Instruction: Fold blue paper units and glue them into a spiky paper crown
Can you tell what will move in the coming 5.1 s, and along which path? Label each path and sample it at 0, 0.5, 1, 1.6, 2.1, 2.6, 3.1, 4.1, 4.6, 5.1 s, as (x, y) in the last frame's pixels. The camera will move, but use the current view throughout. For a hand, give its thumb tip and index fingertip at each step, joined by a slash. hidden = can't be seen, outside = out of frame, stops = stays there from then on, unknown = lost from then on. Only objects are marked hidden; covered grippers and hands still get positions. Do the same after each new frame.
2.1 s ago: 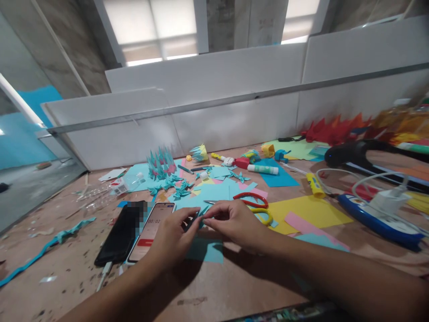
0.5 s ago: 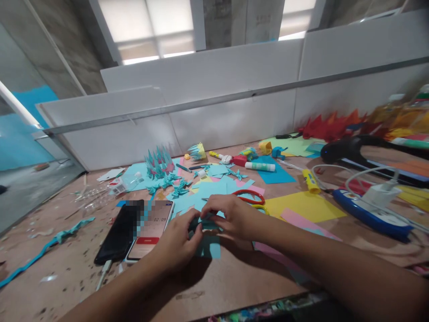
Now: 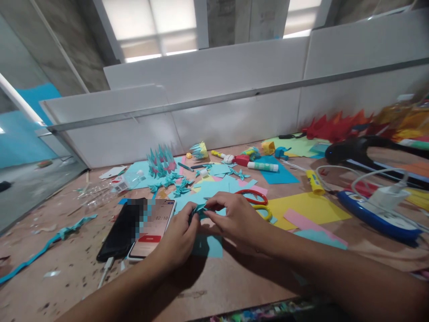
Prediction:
light blue folded paper piece: (200, 210) (200, 210) (200, 217) (204, 216) (204, 217) (204, 218) (202, 212) (202, 219) (200, 221) (197, 222)
left hand: (198, 214)/(203, 215) (202, 213)/(207, 217) (206, 222)/(211, 224) (209, 222)/(219, 212) (209, 218)/(215, 204) (210, 221)/(219, 218) (207, 216)/(212, 202) (205, 212)/(210, 215) (202, 208)/(206, 215) (202, 209)/(204, 216)
right hand: (207, 212)/(204, 210) (207, 215)/(204, 214) (210, 226)/(204, 225) (210, 220)/(207, 222) (211, 217)/(209, 218) (208, 218)/(206, 216) (210, 212)/(206, 209) (208, 213)/(207, 214) (209, 212)/(204, 212) (205, 221)/(200, 218)

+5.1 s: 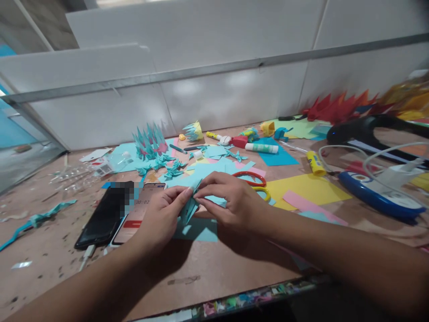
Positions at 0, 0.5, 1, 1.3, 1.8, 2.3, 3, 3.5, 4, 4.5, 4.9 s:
light blue folded paper piece: (190, 205) (188, 195) (199, 197) (196, 197) (197, 199) (196, 193) (195, 193) (194, 193) (193, 194) stops
left hand: (196, 191)/(198, 199) (188, 185)/(194, 191) (201, 199)/(201, 195) (199, 197)/(196, 186) (198, 194)/(193, 188) (199, 196)/(193, 184) (197, 192)/(191, 181) (199, 193)/(197, 186) (194, 193)/(196, 188) (196, 195)/(195, 192) (200, 194)/(197, 192)
right hand: (199, 204)/(193, 201) (203, 191)/(196, 184) (203, 192)/(200, 190) (200, 195)/(201, 193) (200, 196)/(197, 193) (202, 197)/(197, 197) (206, 197)/(199, 196) (204, 199)/(199, 199) stops

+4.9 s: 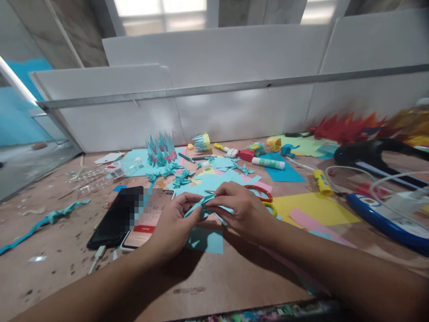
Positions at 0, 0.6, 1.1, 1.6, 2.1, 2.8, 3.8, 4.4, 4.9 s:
light blue folded paper piece: (200, 206) (202, 204) (203, 205) (203, 205) (206, 205) (206, 204) (209, 216) stops
right hand: (211, 209)/(206, 207) (207, 213)/(208, 209) (212, 207)/(211, 210) (210, 209)/(206, 206) (213, 209)/(211, 212) (213, 207)/(208, 209) (213, 204)/(209, 195) (208, 206)/(207, 189) (209, 209)/(208, 190)

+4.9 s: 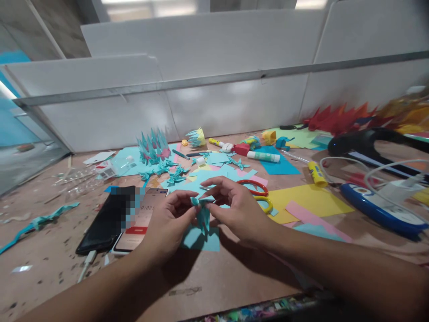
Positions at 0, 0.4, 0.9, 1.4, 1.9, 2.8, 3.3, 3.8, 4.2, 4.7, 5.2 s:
light blue folded paper piece: (202, 212) (203, 209) (203, 205) (207, 200) (206, 201) (206, 201) (204, 201) (204, 209) (204, 203) stops
left hand: (203, 206)/(198, 199) (204, 207)/(200, 197) (203, 208)/(201, 211) (204, 206)/(201, 213) (203, 207)/(200, 208) (204, 207)/(196, 210) (194, 205)/(194, 192) (202, 212)/(199, 208) (198, 205)/(194, 196) (199, 203)/(191, 186) (201, 207)/(192, 187)
right hand: (203, 206)/(201, 188) (209, 207)/(198, 183) (209, 207)/(196, 183) (207, 203)/(202, 184) (211, 207)/(201, 180) (206, 206)/(202, 182) (207, 196)/(205, 195) (203, 204)/(200, 200) (204, 204)/(199, 195) (204, 211)/(197, 193) (204, 212)/(197, 196)

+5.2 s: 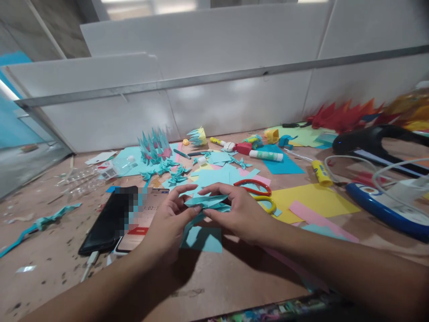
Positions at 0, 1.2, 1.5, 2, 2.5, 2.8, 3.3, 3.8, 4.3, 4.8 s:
light blue folded paper piece: (206, 204) (204, 206) (205, 207) (205, 208) (205, 206) (205, 206) (205, 209) (207, 211) (208, 215) (209, 215)
left hand: (204, 208)/(194, 187) (204, 210)/(203, 201) (202, 205)/(202, 198) (206, 209)/(201, 198) (201, 206)/(195, 188) (204, 207)/(197, 188) (202, 207)/(201, 208) (199, 209)/(201, 217) (199, 211)/(202, 215) (202, 209)/(204, 214)
right hand: (206, 213)/(199, 197) (205, 204)/(204, 196) (205, 206)/(203, 194) (208, 208)/(202, 196) (204, 204)/(203, 203) (205, 201)/(202, 193) (209, 206)/(204, 203) (205, 208)/(206, 212) (209, 206)/(207, 211) (205, 206)/(207, 211)

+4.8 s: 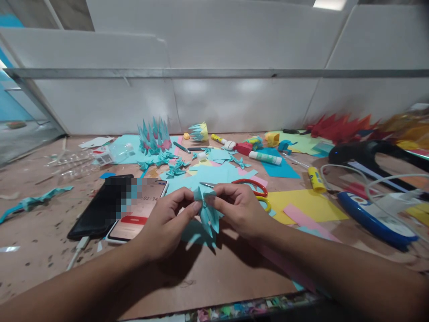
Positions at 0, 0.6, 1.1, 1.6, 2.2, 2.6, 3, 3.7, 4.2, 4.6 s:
light blue folded paper piece: (208, 209) (201, 210) (196, 210) (195, 207) (198, 201) (199, 205) (200, 207) (202, 209) (201, 211) (204, 198)
left hand: (201, 203)/(202, 208) (195, 201)/(195, 202) (195, 199)/(195, 210) (193, 200)/(192, 207) (190, 198)/(192, 204) (193, 196)/(192, 202) (196, 198)/(192, 204) (199, 201)/(197, 210) (199, 200)/(193, 203) (205, 206)/(200, 194)
right hand: (205, 199)/(207, 205) (210, 205)/(205, 203) (208, 208)/(205, 206) (212, 207)/(208, 214) (212, 208)/(213, 207) (204, 208)/(200, 202) (206, 198)/(206, 207) (200, 203)/(207, 206) (202, 213)/(200, 201) (208, 193)/(209, 180)

